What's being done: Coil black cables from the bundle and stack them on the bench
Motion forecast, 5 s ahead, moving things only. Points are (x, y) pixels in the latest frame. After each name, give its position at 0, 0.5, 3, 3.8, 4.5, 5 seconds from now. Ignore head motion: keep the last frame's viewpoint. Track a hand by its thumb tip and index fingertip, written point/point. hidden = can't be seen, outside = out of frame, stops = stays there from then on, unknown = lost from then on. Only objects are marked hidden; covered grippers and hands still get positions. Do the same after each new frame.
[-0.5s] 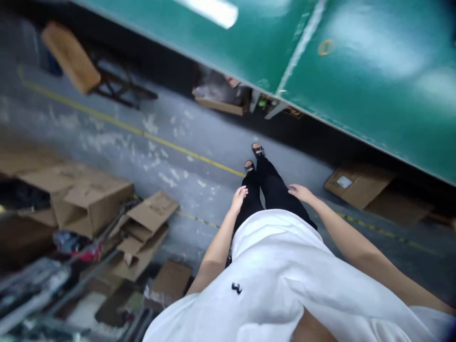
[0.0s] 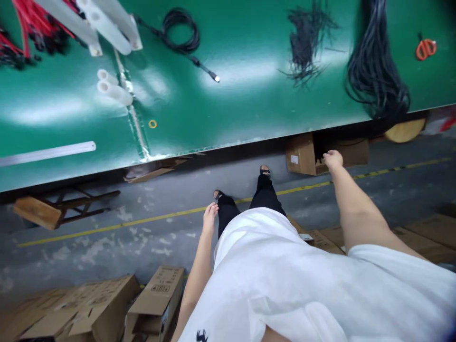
black cable with plugs: hidden hidden (270, 196) (308, 200) (339, 201) (339, 185)
left hand: (214, 205)/(215, 202) (262, 185)/(261, 182) (269, 208)/(271, 208) (326, 211)/(324, 210) (308, 185)/(313, 176) (348, 182)/(343, 184)

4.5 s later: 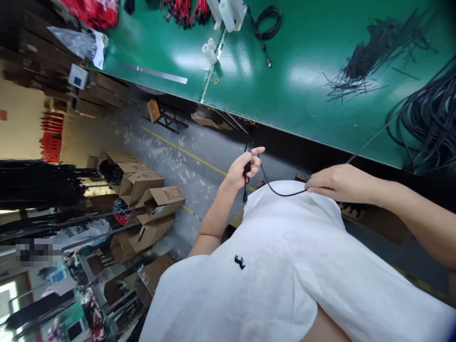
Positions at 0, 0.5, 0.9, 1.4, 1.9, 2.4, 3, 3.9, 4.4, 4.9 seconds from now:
black cable with plugs: (268, 182) (272, 167) (272, 174) (269, 174) (275, 172) (274, 171) (268, 171) (246, 150) (283, 167) (258, 170)
left hand: (252, 151)/(261, 149) (271, 160)/(277, 169) (277, 173)/(281, 182) (254, 156)/(266, 165) (273, 162)/(284, 173) (269, 163)/(277, 179) (256, 159)/(268, 167) (259, 143)/(268, 143) (287, 163)/(290, 175) (245, 153)/(259, 144)
right hand: (309, 189)/(307, 192) (371, 127)/(362, 136) (321, 161)/(317, 166) (297, 147)/(286, 151) (285, 160)/(273, 153) (284, 157)/(275, 149) (308, 140)/(301, 142) (320, 177)/(311, 178) unknown

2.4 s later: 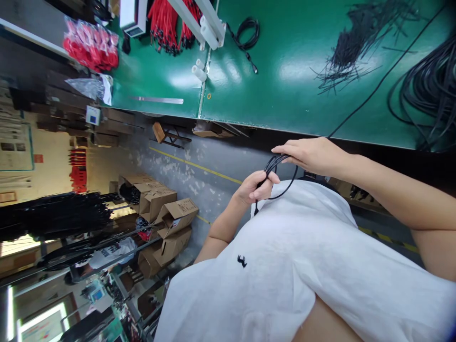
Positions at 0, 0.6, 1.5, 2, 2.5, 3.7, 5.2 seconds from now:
black cable with plugs: (274, 174) (269, 174) (244, 158) (282, 169) (260, 174) (232, 169) (270, 167)
left hand: (267, 167)/(278, 182) (255, 164)/(267, 171) (254, 149)/(264, 148) (285, 165)/(291, 176) (243, 161)/(255, 150) (222, 155)/(225, 143) (283, 174)/(287, 177)
right hand: (282, 159)/(273, 152) (303, 137)/(298, 140) (320, 174)/(313, 175) unknown

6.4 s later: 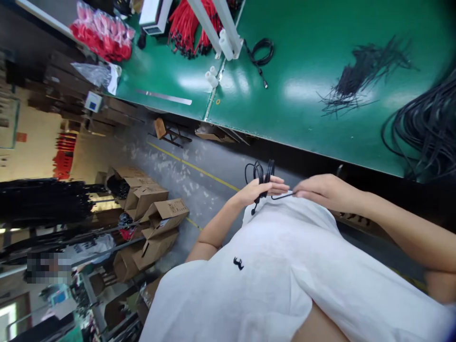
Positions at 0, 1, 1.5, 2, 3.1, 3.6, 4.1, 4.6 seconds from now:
black cable with plugs: (261, 176) (245, 175) (277, 183) (286, 188) (276, 179) (260, 203) (277, 183) (287, 160)
left hand: (276, 183)/(282, 182) (255, 170)/(260, 166) (289, 196)/(287, 201) (293, 201)/(284, 209) (268, 169)/(274, 179) (263, 189)/(261, 199) (283, 191)/(279, 196) (289, 163)/(289, 174)
right hand: (293, 196)/(292, 201) (323, 187)/(325, 191) (299, 203)/(298, 202) (275, 183)/(270, 182) (280, 164)/(277, 164) (261, 197)/(262, 192) (338, 123)/(330, 128) (358, 111)/(355, 111)

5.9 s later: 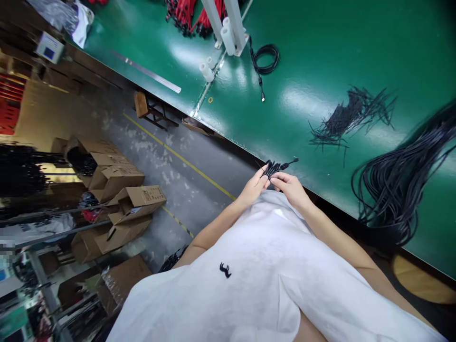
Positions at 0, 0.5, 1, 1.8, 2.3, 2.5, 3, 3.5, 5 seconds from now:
black cable with plugs: (273, 170) (272, 174) (273, 185) (275, 147) (277, 150) (280, 152) (273, 139) (268, 138) (265, 78)
black twist tie: (270, 177) hidden hidden hidden hidden hidden hidden (254, 130) hidden
left hand: (269, 175)/(271, 168) (270, 178)/(275, 171) (276, 183)/(283, 178) (276, 160)/(275, 146) (286, 160)/(284, 154) (286, 154)/(291, 156) (288, 149)/(287, 147) (254, 137)/(257, 139) (247, 85)/(243, 79)
right hand: (270, 179)/(270, 182) (271, 182)/(272, 180) (277, 179)/(281, 181) (277, 155)/(277, 155) (286, 154)/(287, 155) (287, 159)/(288, 160) (280, 152)/(287, 158) (273, 127)/(272, 132) (294, 152)/(293, 150)

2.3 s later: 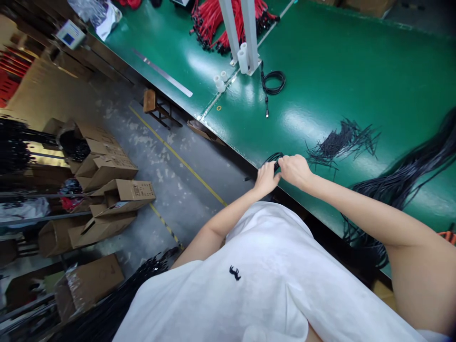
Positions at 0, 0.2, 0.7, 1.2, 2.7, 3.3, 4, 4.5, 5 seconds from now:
black cable with plugs: (274, 162) (277, 164) (272, 152) (267, 150) (271, 97) stops
black twist tie: hidden hidden hidden hidden hidden hidden (270, 198) (267, 197) (285, 192)
left hand: (281, 173)/(280, 167) (282, 167)/(287, 170) (285, 163)/(284, 161) (255, 148)/(257, 150) (254, 101)/(251, 95) (223, 221)/(227, 216) unknown
right hand: (282, 167)/(283, 168) (283, 171)/(284, 173) (277, 164)/(283, 171) (274, 142)/(272, 145) (290, 167)/(288, 165) (256, 217)/(256, 221) (265, 195)/(266, 196) (264, 196)/(265, 197) (243, 209)/(244, 214)

